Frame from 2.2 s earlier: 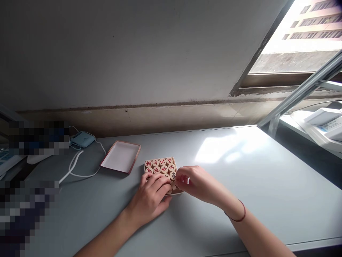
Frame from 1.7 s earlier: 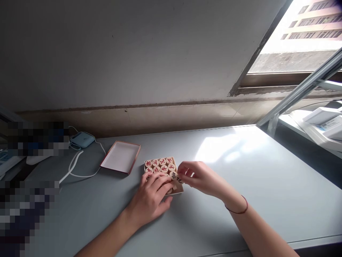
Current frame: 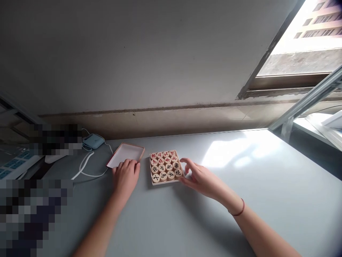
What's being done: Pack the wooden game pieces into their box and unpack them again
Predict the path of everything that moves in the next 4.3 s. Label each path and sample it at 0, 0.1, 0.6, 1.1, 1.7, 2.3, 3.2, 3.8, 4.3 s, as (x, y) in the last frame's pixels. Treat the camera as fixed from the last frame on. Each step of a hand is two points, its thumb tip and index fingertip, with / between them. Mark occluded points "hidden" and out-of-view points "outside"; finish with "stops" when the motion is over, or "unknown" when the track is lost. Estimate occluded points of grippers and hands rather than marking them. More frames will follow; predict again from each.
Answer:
Chinese chess box lid: (126, 155) (133, 150) (163, 157) (164, 164) stops
box tray of wooden chess pieces: (166, 168) (166, 168) (166, 168) (166, 173) (166, 180) hidden hidden hidden hidden
left hand: (137, 162)/(137, 164) (136, 161)/(137, 162) (146, 161)/(148, 156) (151, 167)/(152, 165) (151, 168)/(153, 157) (144, 157)/(146, 161) (145, 160)/(145, 165) stops
right hand: (181, 176)/(180, 165) (181, 171)/(181, 160) (181, 162)/(181, 149) (178, 169)/(176, 164) (178, 175)/(175, 162) (185, 156)/(186, 162) (184, 160)/(187, 166) stops

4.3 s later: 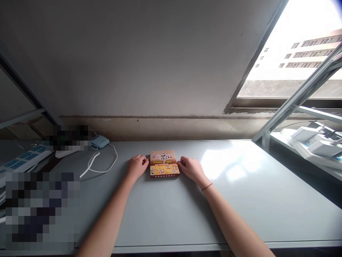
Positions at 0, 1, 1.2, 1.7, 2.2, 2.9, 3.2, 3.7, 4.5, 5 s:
Chinese chess box lid: (164, 163) (164, 161) (159, 150) (139, 158) (134, 164) (128, 167) stops
wooden piece with red character: hidden hidden hidden (154, 154) (154, 154) (151, 158) (151, 157) (165, 158) (178, 158) (179, 158)
left hand: (146, 160)/(146, 164) (171, 174)/(167, 159) (162, 161)/(154, 145) (135, 154)/(138, 152) (148, 164)/(150, 163) (151, 158)/(151, 158) (150, 157)/(151, 158) (164, 159)/(166, 158) (150, 157)/(149, 159) (151, 158)/(149, 161)
right hand: (180, 162)/(182, 167) (176, 155)/(172, 161) (174, 157)/(171, 152) (176, 161)/(174, 158) (177, 163)/(172, 162) (174, 167)/(169, 165) (173, 161)/(171, 163) (169, 162)/(166, 156) (177, 158)/(177, 157) (177, 157)/(177, 154)

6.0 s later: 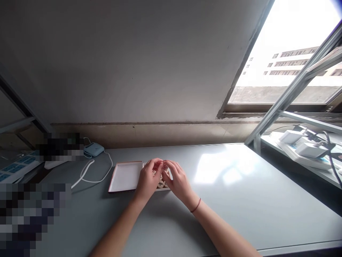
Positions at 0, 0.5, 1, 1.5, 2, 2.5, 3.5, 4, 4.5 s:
wooden piece with red character: (176, 165) (175, 165) (176, 165) (176, 162) (174, 155) stops
wooden piece with red character: (163, 165) (175, 163) (176, 162) (176, 160) (173, 152) (174, 150) stops
wooden piece with red character: hidden hidden hidden hidden hidden hidden (154, 164) (164, 161) (179, 152)
left hand: (161, 164)/(162, 162) (156, 164)/(157, 161) (155, 166)/(157, 162) (154, 165)/(157, 163) (148, 164)/(151, 164) (149, 166)/(153, 168) (154, 164)/(153, 166) (163, 164)/(163, 162) (153, 162)/(153, 158)
right hand: (164, 172)/(161, 164) (175, 164)/(175, 163) (176, 166)/(175, 163) (176, 162)/(175, 159) (175, 156)/(174, 154) (176, 152)/(174, 152) (169, 164)/(167, 161) (169, 164)/(166, 160) (179, 159)/(179, 153)

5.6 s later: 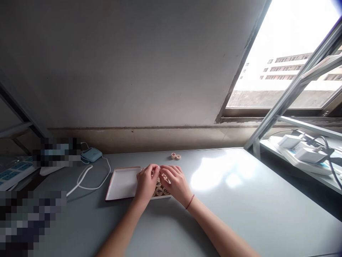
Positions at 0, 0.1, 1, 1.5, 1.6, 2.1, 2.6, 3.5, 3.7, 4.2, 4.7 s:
wooden piece with red character: (159, 168) (161, 170) (178, 156) stops
wooden piece with red character: hidden hidden hidden hidden (158, 171) (163, 168) (180, 160) (182, 158) stops
wooden piece with red character: hidden hidden hidden hidden hidden hidden (151, 167) (152, 168) (161, 169) (177, 158) (183, 156)
left hand: (157, 167)/(159, 169) (158, 167)/(159, 168) (154, 165)/(155, 167) (155, 169)/(153, 173) (157, 169)/(154, 173) (159, 168)/(158, 171) (152, 166)/(151, 166) (153, 168)/(154, 167) (159, 168)/(158, 168) (160, 168)/(156, 160) (160, 170)/(158, 163)
right hand: (162, 174)/(158, 172) (164, 171)/(161, 170) (181, 161)/(178, 156) (166, 169)/(165, 168) (165, 169)/(164, 168) (164, 172)/(162, 166) (180, 161)/(179, 163) (182, 163)/(182, 157) (166, 174)/(164, 166) (178, 161)/(177, 159) (185, 161)/(183, 157)

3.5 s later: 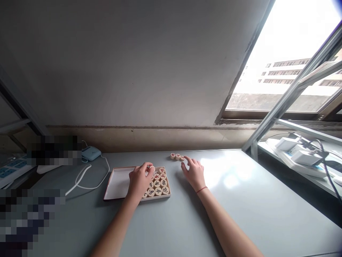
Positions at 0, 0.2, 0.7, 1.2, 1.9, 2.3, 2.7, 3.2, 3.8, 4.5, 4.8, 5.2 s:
wooden piece with red character: (152, 168) (161, 169) (177, 159) (183, 157) stops
wooden piece with red character: hidden hidden hidden hidden hidden hidden (164, 170) (166, 165) (175, 160) (188, 160) stops
left hand: (153, 168)/(153, 167) (159, 168)/(158, 168) (160, 168)/(156, 160) (159, 169)/(158, 162) (154, 171)/(156, 171) (162, 170)/(162, 171) (163, 170)/(164, 170) (163, 166)/(166, 164) (160, 166)/(158, 165) (158, 167)/(157, 166) (159, 167)/(158, 166) (163, 170)/(162, 167)
right hand: (182, 164)/(181, 158) (165, 174)/(164, 166) (178, 162)/(176, 159) (185, 161)/(183, 157) (182, 165)/(178, 164) (172, 171)/(167, 171) (172, 172)/(165, 172) (167, 171)/(164, 165) (176, 166)/(174, 162) (190, 167)/(187, 162) (188, 165)/(186, 159) (166, 174)/(161, 170)

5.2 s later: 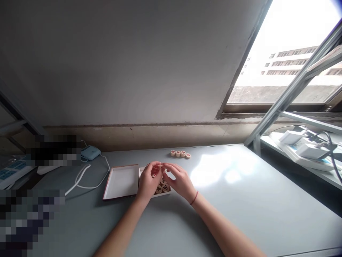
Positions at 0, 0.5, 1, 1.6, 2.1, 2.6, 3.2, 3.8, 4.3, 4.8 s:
wooden piece with red character: (162, 166) (189, 154) stops
wooden piece with red character: hidden hidden hidden (144, 171) (166, 165) (172, 161) stops
wooden piece with red character: hidden hidden hidden hidden hidden hidden hidden (144, 175) (158, 169) (173, 157)
left hand: (162, 168)/(161, 165) (162, 171)/(163, 167) (145, 168)/(151, 166) (146, 171)/(145, 173) (156, 170)/(155, 171) (145, 169)/(147, 171) (144, 174)/(147, 176) (143, 175)/(145, 178) (157, 169)/(156, 166) (155, 168)/(157, 168)
right hand: (166, 172)/(160, 168) (191, 156)/(190, 156) (189, 158)/(187, 155) (166, 170)/(163, 167) (168, 170)/(165, 167) (175, 168)/(172, 161) (177, 168)/(172, 160) (176, 168)/(174, 159) (159, 177)/(155, 174) (175, 160)/(173, 159)

